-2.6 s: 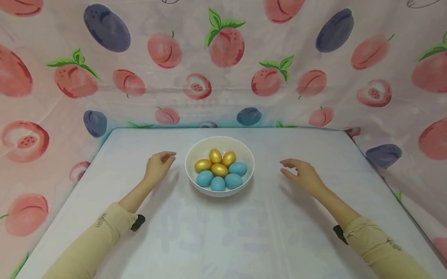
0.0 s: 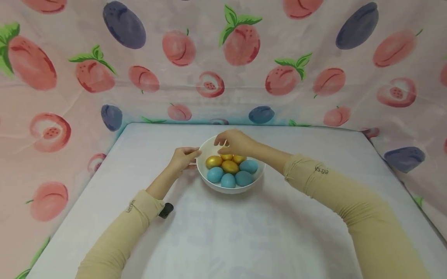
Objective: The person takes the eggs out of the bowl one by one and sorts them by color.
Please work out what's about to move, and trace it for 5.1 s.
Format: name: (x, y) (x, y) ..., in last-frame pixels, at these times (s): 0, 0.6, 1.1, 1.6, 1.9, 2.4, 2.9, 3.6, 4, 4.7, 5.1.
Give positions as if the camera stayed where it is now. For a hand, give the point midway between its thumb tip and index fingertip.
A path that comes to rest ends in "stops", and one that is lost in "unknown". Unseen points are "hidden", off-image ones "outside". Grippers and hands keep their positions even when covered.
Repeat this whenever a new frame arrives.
golden egg: (214, 162) (214, 162) (212, 164) (212, 164) (211, 164) (213, 161) (218, 156) (226, 155) (234, 154) (255, 152) (270, 153)
right hand: (218, 150) (211, 158) (208, 162) (209, 164) (208, 165) (211, 162) (216, 157) (225, 155) (232, 154) (253, 150) (269, 149)

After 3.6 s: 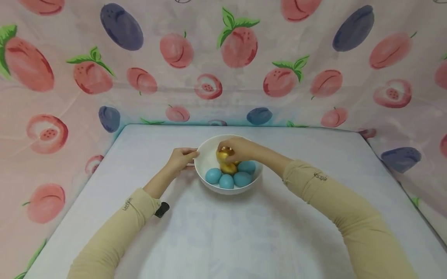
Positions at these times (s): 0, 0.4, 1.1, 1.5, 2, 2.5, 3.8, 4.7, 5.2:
golden egg: (223, 157) (231, 156) (252, 154) (267, 155) (274, 161) (272, 165) stops
right hand: (223, 157) (229, 156) (250, 152) (266, 151) (273, 156) (270, 159) (269, 155) (271, 148) (268, 142)

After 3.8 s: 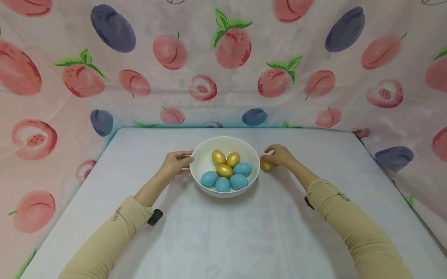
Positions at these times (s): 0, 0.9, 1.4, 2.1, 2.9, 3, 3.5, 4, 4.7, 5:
right hand: (264, 155) (267, 149) (263, 143) (251, 141) (228, 147) (226, 149) (230, 158) (230, 162) stops

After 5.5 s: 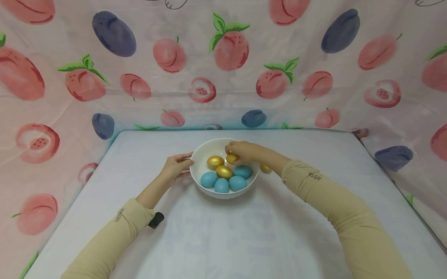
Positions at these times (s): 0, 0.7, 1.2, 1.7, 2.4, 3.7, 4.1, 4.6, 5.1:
golden egg: (233, 158) (236, 156) (238, 155) (248, 154) (270, 158) (282, 168) (280, 167) stops
right hand: (231, 160) (233, 158) (235, 155) (246, 153) (269, 156) (282, 162) (280, 162) (279, 161) (278, 159)

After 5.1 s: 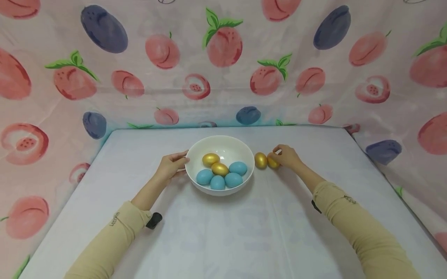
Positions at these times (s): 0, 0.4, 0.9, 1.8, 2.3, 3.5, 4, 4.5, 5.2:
right hand: (273, 154) (274, 152) (275, 148) (256, 141) (237, 142) (211, 154) (208, 157) (207, 158) (208, 153)

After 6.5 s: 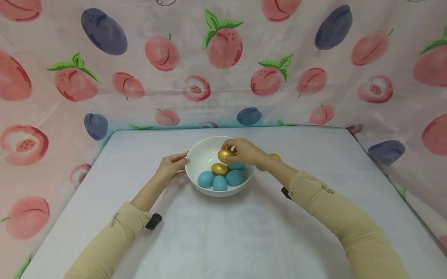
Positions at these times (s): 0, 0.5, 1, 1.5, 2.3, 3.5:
golden egg: (226, 156) (237, 160) (250, 160) (268, 160) (290, 160) (289, 157)
right hand: (224, 156) (234, 159) (248, 159) (267, 158) (289, 155) (287, 152)

